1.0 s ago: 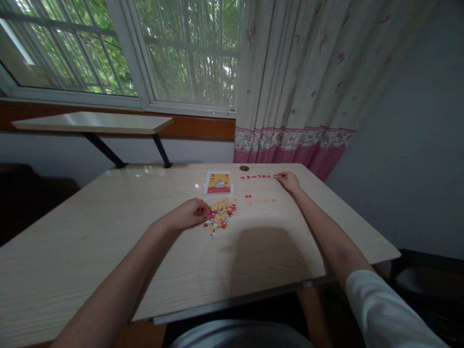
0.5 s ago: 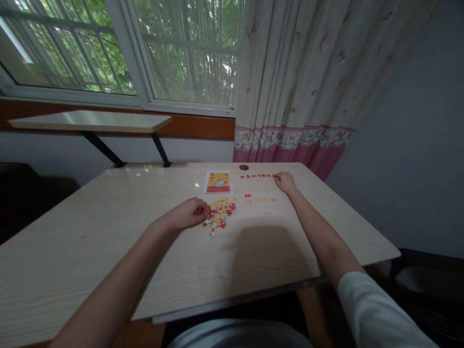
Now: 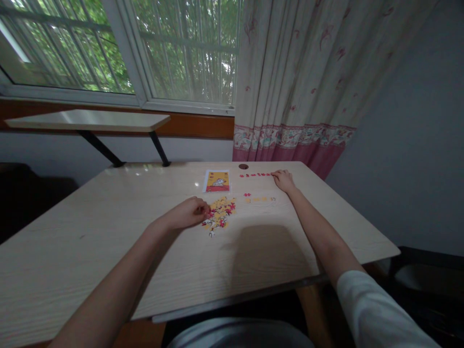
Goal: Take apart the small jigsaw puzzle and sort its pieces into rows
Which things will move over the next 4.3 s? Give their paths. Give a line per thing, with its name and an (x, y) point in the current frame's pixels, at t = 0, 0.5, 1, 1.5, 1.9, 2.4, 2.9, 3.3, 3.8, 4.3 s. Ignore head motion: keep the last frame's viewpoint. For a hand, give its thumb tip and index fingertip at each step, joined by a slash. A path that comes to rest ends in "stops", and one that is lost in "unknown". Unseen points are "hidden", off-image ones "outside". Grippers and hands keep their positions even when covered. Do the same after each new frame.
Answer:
red puzzle piece: hidden hidden hidden hidden (219, 209) (231, 215) (232, 212) (249, 192) (254, 191) (256, 194)
left hand: (209, 215)/(206, 219) (211, 215)/(206, 220) (209, 212)/(207, 218) (211, 218)/(208, 219) (217, 215)/(217, 210) (227, 217)/(231, 215) (231, 213)/(229, 204) (210, 202)/(211, 203) (207, 205)/(209, 205) (212, 207)/(213, 206)
right hand: (274, 177)/(271, 174) (274, 175)/(271, 173) (274, 176)/(272, 175) (264, 173)/(260, 172) (234, 211)/(230, 211) (231, 215)/(231, 216) (234, 214)/(233, 214) (254, 195)/(252, 194) (257, 191)/(257, 192) (258, 194)/(259, 195)

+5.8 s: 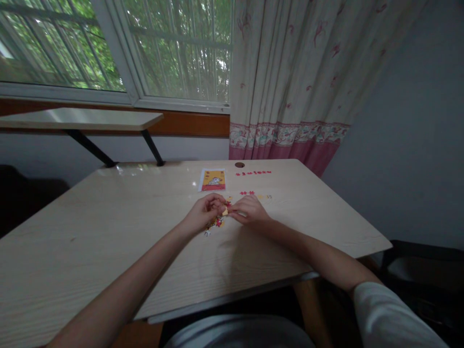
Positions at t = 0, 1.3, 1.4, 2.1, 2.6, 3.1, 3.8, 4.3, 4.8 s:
yellow puzzle piece: (225, 212) hidden hidden (228, 214) (230, 211) (251, 188) (250, 188) (240, 178) (239, 178)
left hand: (227, 209)/(225, 204) (221, 207)/(221, 210) (226, 211)/(225, 215) (228, 213)/(223, 218) (228, 212)/(226, 216) (209, 205)/(210, 205) stops
right hand: (229, 215)/(228, 212) (236, 227)/(237, 224) (234, 221)/(234, 221) (234, 218)/(230, 212) (234, 216)/(231, 208) (254, 193)/(252, 185) (252, 192)/(250, 185) (242, 180)/(242, 178) (241, 180)/(240, 179)

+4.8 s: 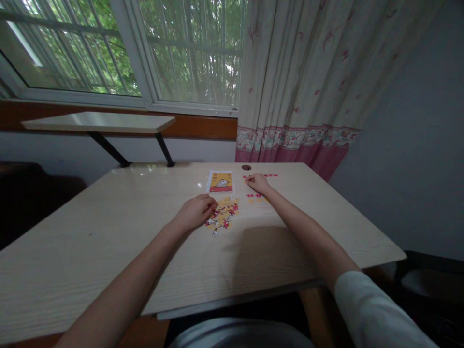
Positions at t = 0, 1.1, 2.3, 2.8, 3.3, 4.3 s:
yellow puzzle piece: hidden hidden (231, 210) (231, 212) (259, 183) (278, 186)
left hand: (215, 207)/(216, 208) (218, 207)/(219, 210) (227, 213)/(227, 215) (229, 213)/(227, 215) (225, 209)/(226, 210) (216, 206)/(216, 208)
right hand: (248, 182)/(246, 181) (226, 202)/(224, 203) (234, 215)/(232, 210) (235, 216)/(234, 211) (261, 188)/(260, 183) (281, 187)/(282, 184)

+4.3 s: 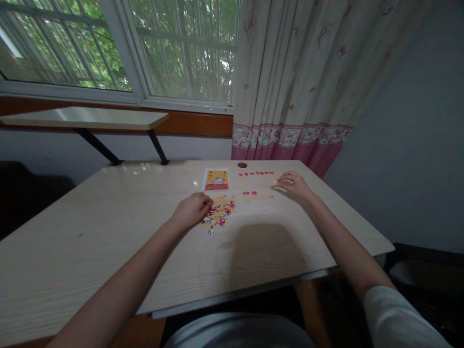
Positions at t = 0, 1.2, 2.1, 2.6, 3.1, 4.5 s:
yellow puzzle piece: (274, 184) (277, 197) stops
yellow puzzle piece: hidden hidden hidden (228, 203) (229, 205) (255, 181)
left hand: (212, 204)/(211, 207) (213, 204)/(214, 205) (222, 200)/(219, 195) (229, 204)/(224, 201) (228, 204)/(226, 205) (207, 204)/(205, 204)
right hand: (277, 185)/(277, 182) (279, 198)/(278, 197) (257, 202)/(253, 202) (228, 206)/(229, 208) (228, 210)/(230, 209) (258, 185)/(256, 178)

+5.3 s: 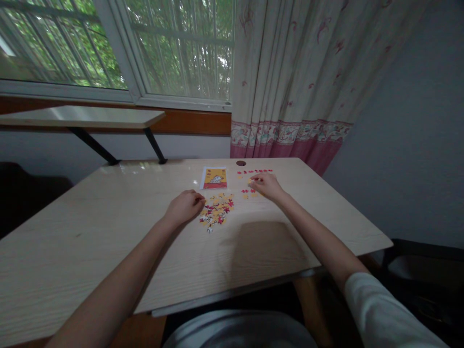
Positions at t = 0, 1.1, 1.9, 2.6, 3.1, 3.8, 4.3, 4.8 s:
yellow puzzle piece: hidden hidden hidden (216, 201) (230, 208) (249, 186) stops
left hand: (205, 201)/(203, 203) (202, 201)/(203, 203) (201, 202)/(203, 200) (218, 201)/(215, 200) (231, 209)/(224, 205) (211, 202)/(212, 204) (206, 204)/(208, 207) (206, 205)/(210, 205)
right hand: (251, 184)/(251, 180) (250, 185)/(249, 181) (239, 209)/(236, 209) (237, 208)/(233, 202) (233, 213)/(231, 205) (252, 191)/(250, 184) stops

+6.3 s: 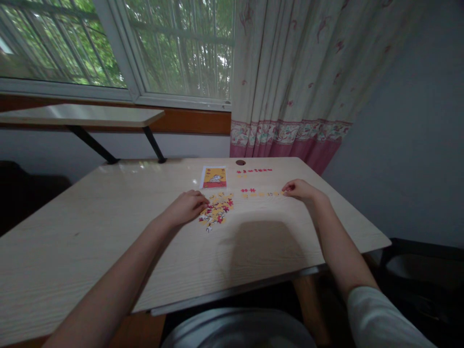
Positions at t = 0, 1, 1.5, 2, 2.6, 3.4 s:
red and white puzzle piece: hidden hidden (231, 205) (230, 205) (239, 193) (258, 179)
left hand: (206, 205)/(209, 205) (208, 205)/(207, 208) (231, 206)/(230, 207) (230, 206)/(228, 201) (217, 198)/(217, 199) (208, 205)/(210, 206)
right hand: (285, 195)/(283, 193) (266, 187)/(264, 187) (232, 212)/(230, 203) (233, 210)/(231, 204) (244, 198)/(241, 192) (261, 183)/(259, 177)

